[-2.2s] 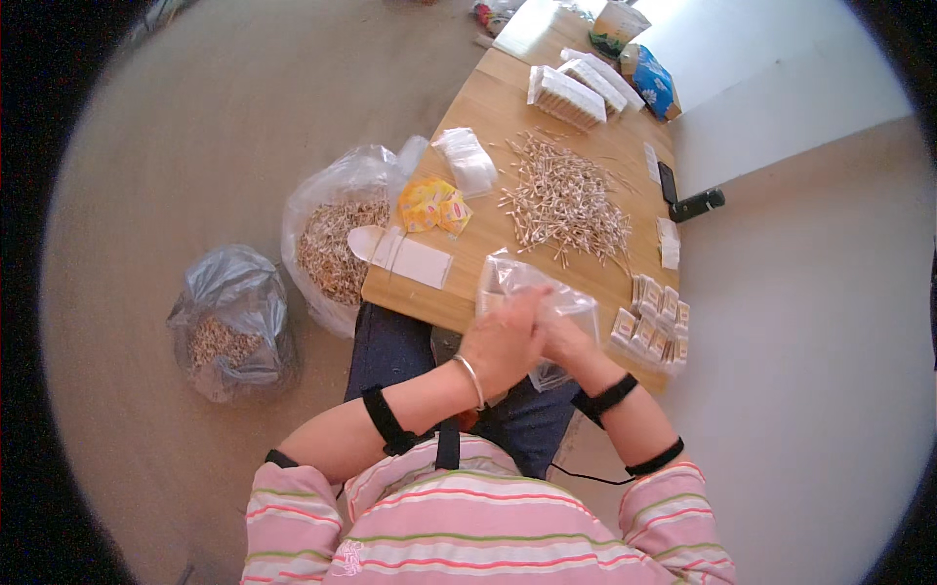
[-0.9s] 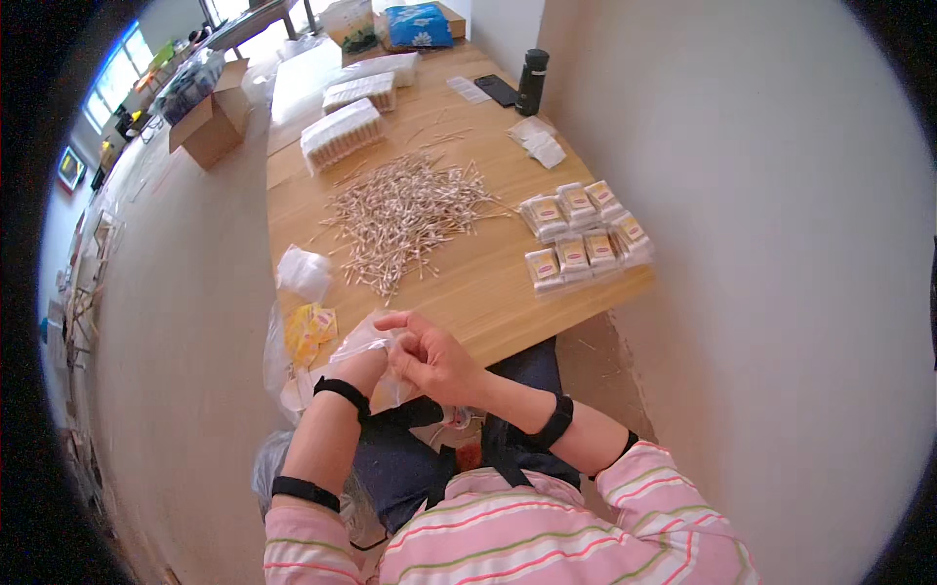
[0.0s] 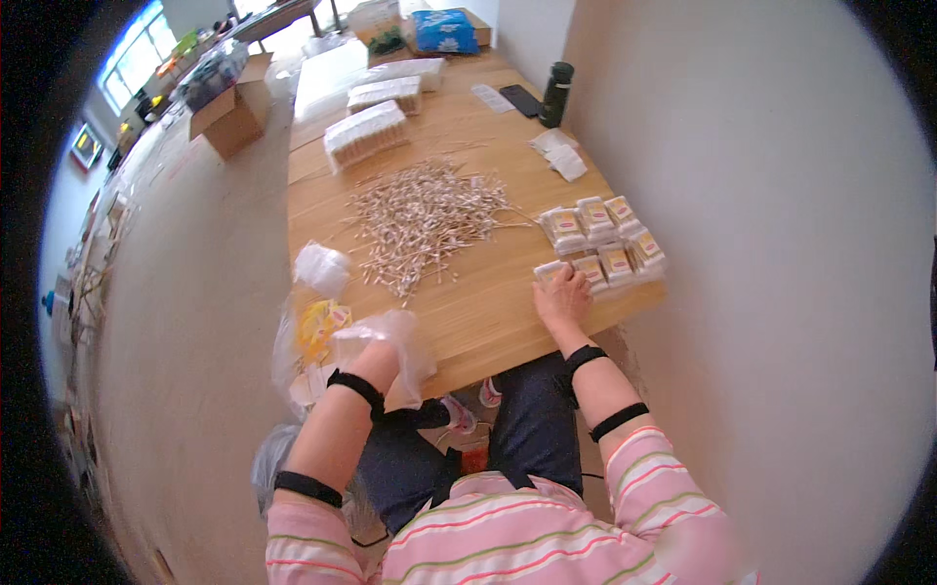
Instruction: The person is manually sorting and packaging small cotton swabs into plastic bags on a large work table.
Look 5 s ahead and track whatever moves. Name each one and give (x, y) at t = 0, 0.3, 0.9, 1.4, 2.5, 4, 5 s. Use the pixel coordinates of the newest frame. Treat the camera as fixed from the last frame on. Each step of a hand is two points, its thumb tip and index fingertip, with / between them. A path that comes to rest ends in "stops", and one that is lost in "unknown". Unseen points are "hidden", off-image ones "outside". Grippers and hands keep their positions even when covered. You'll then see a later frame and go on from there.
clear plastic bag: (387, 352) (398, 342) (404, 339) (425, 330) (420, 337) (370, 336) (394, 326)
pair of cotton swab packets: (553, 275) (555, 288) (392, 351) (416, 335) (410, 352) hidden hidden
pair of cotton swab packets: (646, 250) (646, 250) (646, 250) (646, 250) (646, 250) (646, 250) (690, 266)
left hand: (416, 338)/(409, 334) (385, 347)/(368, 338) (365, 342)/(366, 343) (424, 375)/(413, 353) (428, 371)/(412, 349) (407, 334)/(401, 340) (406, 339)/(402, 339)
right hand: (542, 287)/(572, 273) (549, 298)/(571, 281) (403, 364)/(386, 338) (423, 345)/(402, 328) (441, 367)/(430, 362) (402, 339)/(395, 292) (664, 255)/(669, 257)

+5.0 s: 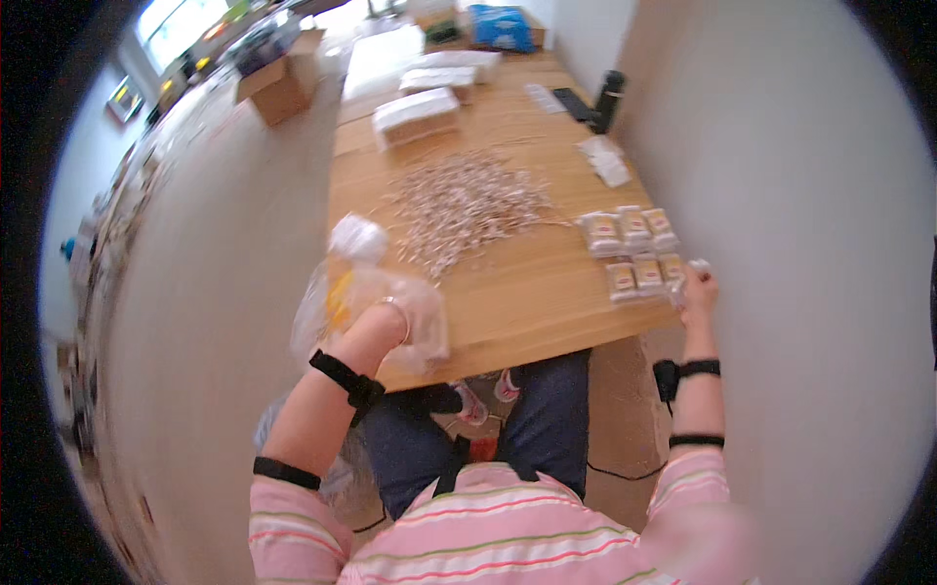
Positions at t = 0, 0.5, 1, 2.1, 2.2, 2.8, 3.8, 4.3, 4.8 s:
clear plastic bag: (401, 314) (392, 319) (384, 334) (424, 318) (425, 318) (417, 320) (389, 323) (388, 333) (355, 321)
pair of cotton swab packets: (697, 275) (396, 287) (370, 326) (411, 324) (411, 324) hidden hidden hidden hidden
left hand: (412, 328)/(408, 328) (365, 318)/(355, 313) (344, 319)/(347, 313) (423, 368)/(416, 364) (421, 366)/(414, 363) (393, 346)/(388, 344) (341, 340)/(331, 326) (418, 332)/(417, 324) (410, 336)/(409, 323)
right hand: (672, 263)/(677, 265) (395, 322)/(393, 260) (383, 351)/(366, 321) (420, 327)/(403, 306) (421, 329)/(402, 308) (421, 339)/(420, 328) (401, 344)/(395, 334) (423, 344)/(423, 303) (391, 322)/(383, 289)

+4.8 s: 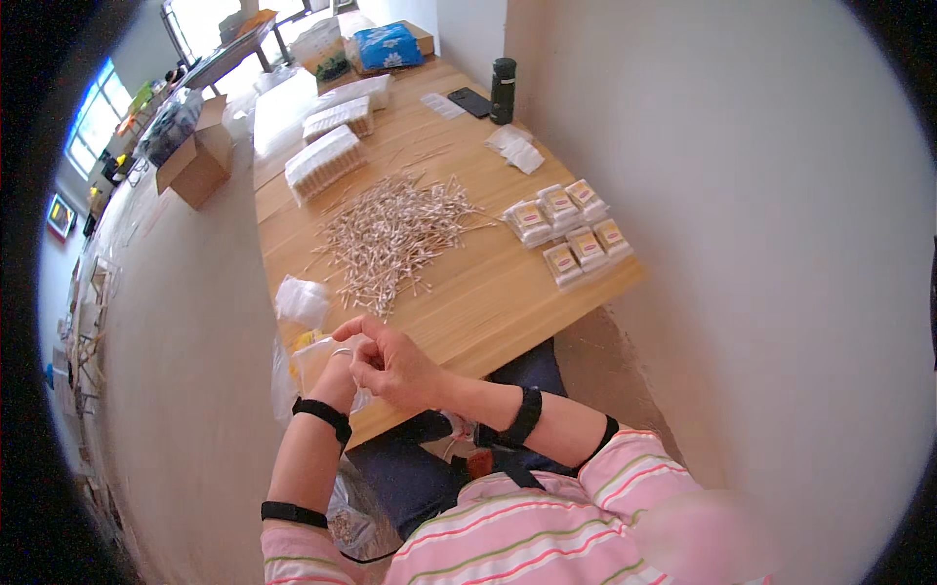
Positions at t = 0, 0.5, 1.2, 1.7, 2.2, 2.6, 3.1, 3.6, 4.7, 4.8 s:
clear plastic bag: (329, 369) (364, 368) (353, 366) (348, 362) (366, 355) (391, 336) (390, 340) (386, 338) (359, 360) (361, 362)
pair of cotton swab packets: (562, 263) (562, 263) (546, 269) (359, 313) (341, 363) (379, 351) (371, 354) hidden hidden hidden
left hand: (387, 367)/(384, 354) (382, 378)/(378, 356) (374, 361)/(371, 358) (306, 369)/(295, 366) (320, 366)/(320, 361) (399, 386)/(376, 391) (410, 378)/(418, 385) (388, 370)/(396, 378) (376, 359)/(374, 355) (379, 360)/(378, 356)
right hand: (358, 364)/(343, 334) (578, 248)/(602, 234) (543, 282)/(563, 267) (380, 312)/(371, 278) (366, 373)/(363, 359) (384, 356)/(371, 342) (391, 343)/(382, 328) (399, 355)/(388, 349) (387, 358)/(382, 317) (384, 357)/(375, 318)

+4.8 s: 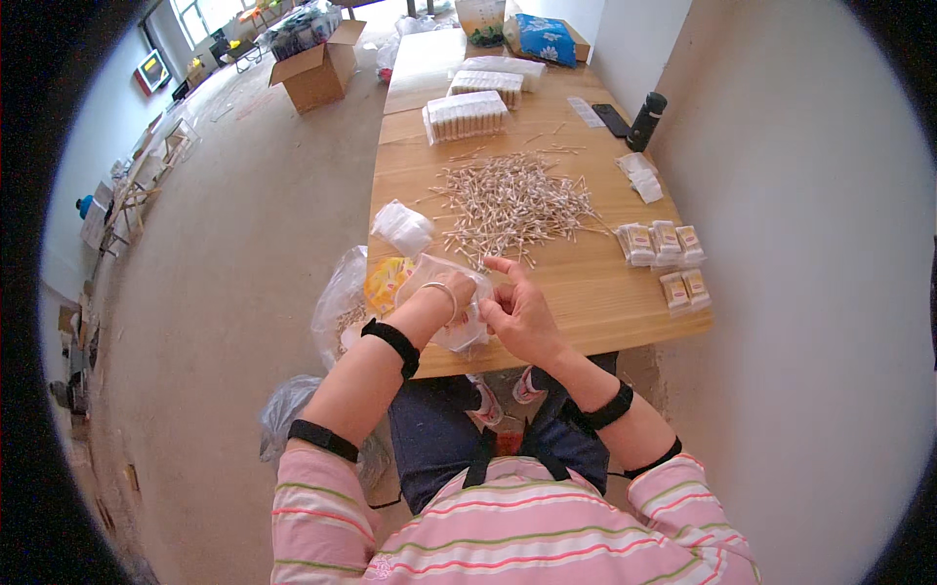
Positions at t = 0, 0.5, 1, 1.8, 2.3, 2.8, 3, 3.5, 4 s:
clear plastic bag: (449, 300) (433, 306) (433, 307) (429, 307) (442, 299) (455, 288) (453, 304) (480, 276) (478, 290)
pair of cotton swab packets: (675, 291) (675, 291) (675, 291) (673, 282) (664, 290) (527, 235) (406, 276) (459, 285) (453, 297)
left hand: (460, 308)/(459, 303) (467, 311)/(465, 308) (456, 319)/(447, 302) (452, 311)/(444, 300) (462, 298)/(454, 294) (428, 290)/(414, 286) (422, 274)/(425, 274) (447, 292)/(440, 287) (484, 324)/(485, 333)
right hand: (487, 301)/(490, 263) (530, 271)/(524, 257) (683, 293)/(701, 287) (665, 284)/(680, 283) (658, 303)/(673, 290) (544, 255)/(537, 221) (438, 289)/(432, 257) (457, 303)/(453, 294) (473, 289)/(462, 273)

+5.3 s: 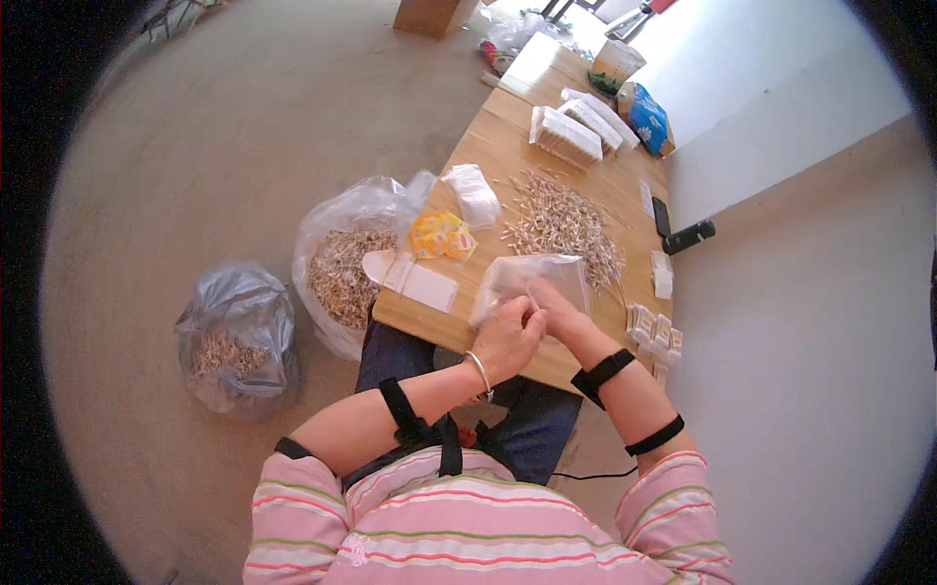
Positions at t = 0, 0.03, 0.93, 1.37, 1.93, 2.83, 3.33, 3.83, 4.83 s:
clear plastic bag: (530, 291) (531, 292) (505, 285) (494, 274) (457, 281) (453, 285) (513, 282) (519, 288) (528, 287)
pair of cotton swab packets: (675, 342) (675, 342) (675, 342) (675, 342) (668, 341) (660, 325) (680, 316) (553, 260) (515, 282)
left hand: (543, 313)/(536, 323) (543, 312)/(536, 324) (490, 295)/(494, 285) (493, 291)/(491, 291) (468, 290)/(465, 279) (466, 289)/(463, 282) (522, 290)/(515, 280) (509, 255)/(499, 253) (535, 321)/(525, 330)
right hand: (512, 306)/(504, 299) (511, 304)/(504, 298) (546, 307)/(564, 278) (561, 286)/(572, 261) (669, 339)/(676, 347) (649, 320)/(665, 326) (668, 309)/(663, 311) (539, 283)/(539, 260) (510, 287)/(513, 268)

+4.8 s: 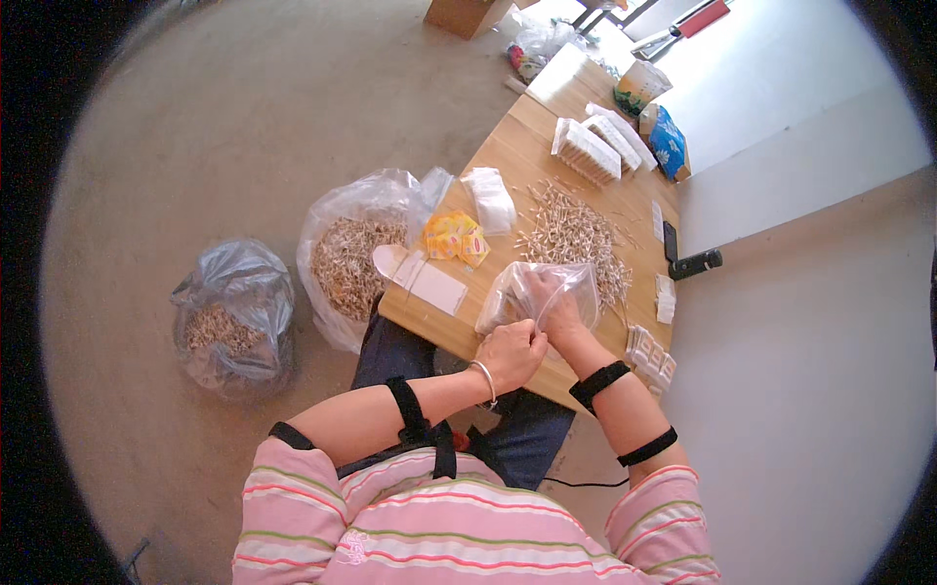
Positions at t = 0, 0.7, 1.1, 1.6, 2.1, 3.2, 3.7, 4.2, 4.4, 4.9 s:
clear plastic bag: (539, 298) (543, 297) (546, 301) (545, 303) (518, 291) (476, 287) (470, 286) (483, 292) (513, 287) (531, 302)
pair of cotton swab packets: (656, 399) (656, 399) (656, 399) (656, 399) (656, 399) (648, 397) (656, 357) (637, 337) (661, 336) (591, 268)
left hand: (543, 334)/(532, 341) (540, 315)/(532, 326) (527, 317)/(516, 336) (521, 316)/(505, 329) (512, 302)/(519, 292) (491, 298)/(483, 287) (484, 293)/(480, 283) (495, 306)/(491, 291) (516, 305)/(515, 297) (521, 270)/(506, 265)
right hand: (520, 296)/(525, 277) (521, 316)/(519, 306) (516, 321)/(509, 308) (522, 318)/(525, 303) (570, 323)/(584, 296) (634, 397)/(655, 400) (643, 353)/(657, 359) (623, 336)/(643, 339) (640, 328)/(655, 335) (563, 283)/(567, 254)

